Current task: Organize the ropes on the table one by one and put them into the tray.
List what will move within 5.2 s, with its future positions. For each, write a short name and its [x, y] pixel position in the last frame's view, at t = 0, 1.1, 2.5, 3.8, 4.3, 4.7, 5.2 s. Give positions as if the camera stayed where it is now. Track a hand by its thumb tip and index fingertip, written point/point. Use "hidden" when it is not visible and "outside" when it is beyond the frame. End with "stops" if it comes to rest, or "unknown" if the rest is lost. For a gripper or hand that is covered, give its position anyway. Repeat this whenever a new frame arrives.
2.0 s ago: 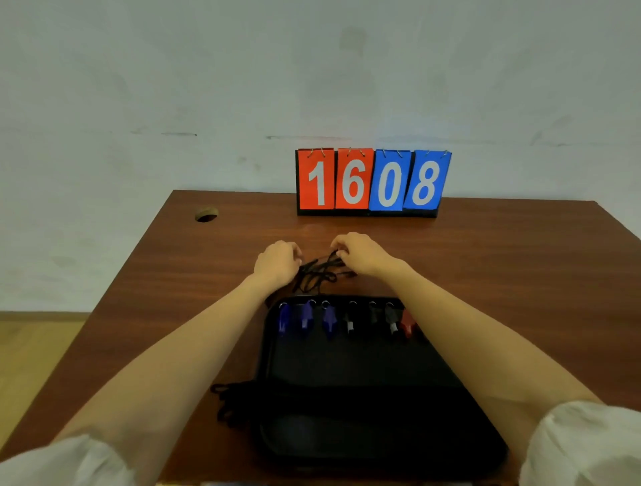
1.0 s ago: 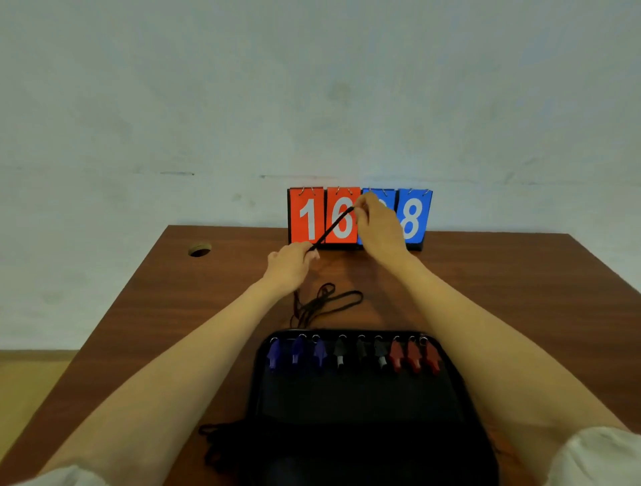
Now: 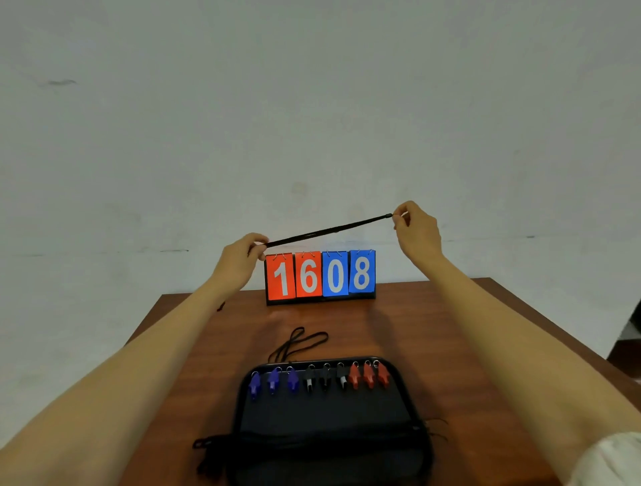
black lanyard rope: [295, 238] [326, 429] [330, 439] hidden hidden hidden hidden
black lanyard rope: [294, 344] [294, 344] [294, 344] [294, 344] [270, 329] [277, 324] [270, 301]
left hand: [261, 242]/[266, 241] [239, 419]/[233, 427] [288, 447]/[285, 413] [259, 341]/[256, 331] [261, 346]/[260, 347] [281, 333]/[275, 321] [280, 254]/[281, 262]
right hand: [400, 212]/[396, 215] [421, 401]/[421, 406] [379, 435]/[369, 405] [299, 329]/[296, 321] [284, 349]/[288, 348] [289, 319]/[285, 317] [311, 255]/[301, 246]

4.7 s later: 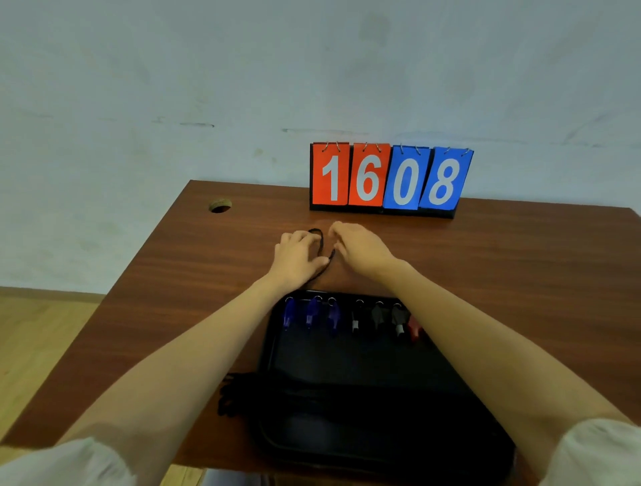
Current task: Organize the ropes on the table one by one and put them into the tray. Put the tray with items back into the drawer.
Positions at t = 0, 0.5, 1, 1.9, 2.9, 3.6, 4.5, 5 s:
black lanyard rope: [322, 246] [314, 223] [303, 97] [372, 325] [377, 381] hidden hidden hidden
black plastic tray: [376, 380] [376, 380] [376, 380] [376, 380] [376, 380] [378, 377] [366, 347] [356, 329]
left hand: [325, 256]/[319, 237] [337, 148]/[337, 162] [286, 90]/[299, 95] [255, 334]/[252, 337] [288, 381]/[283, 368] [341, 437]/[330, 403] [312, 387]/[294, 354] [291, 323]/[275, 296]
right hand: [338, 241]/[332, 236] [388, 155]/[373, 136] [509, 68]/[492, 48] [526, 346]/[506, 343] [509, 409]/[492, 397] [481, 362]/[473, 338] [471, 325]/[470, 303] [429, 307]/[429, 305]

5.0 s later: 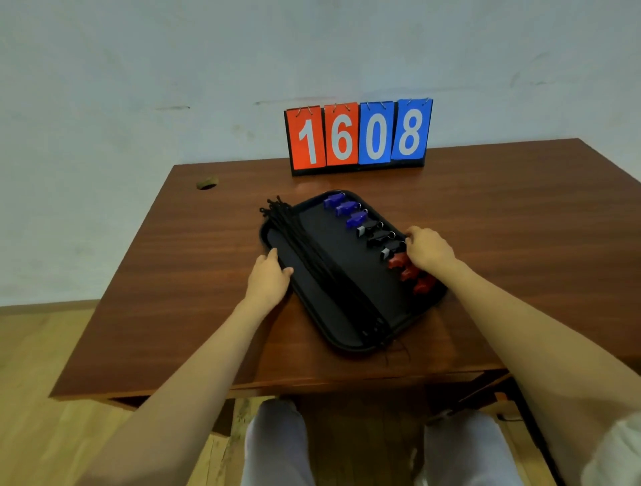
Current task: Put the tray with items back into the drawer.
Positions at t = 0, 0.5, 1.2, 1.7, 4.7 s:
black plastic tray: [349, 268] [382, 281] outside outside [616, 450]
left hand: [290, 267]/[272, 248] [318, 274]/[310, 252] [593, 350]/[584, 306] outside [575, 453]/[552, 423]
right hand: [408, 236]/[408, 237] [451, 259]/[449, 266] outside outside outside

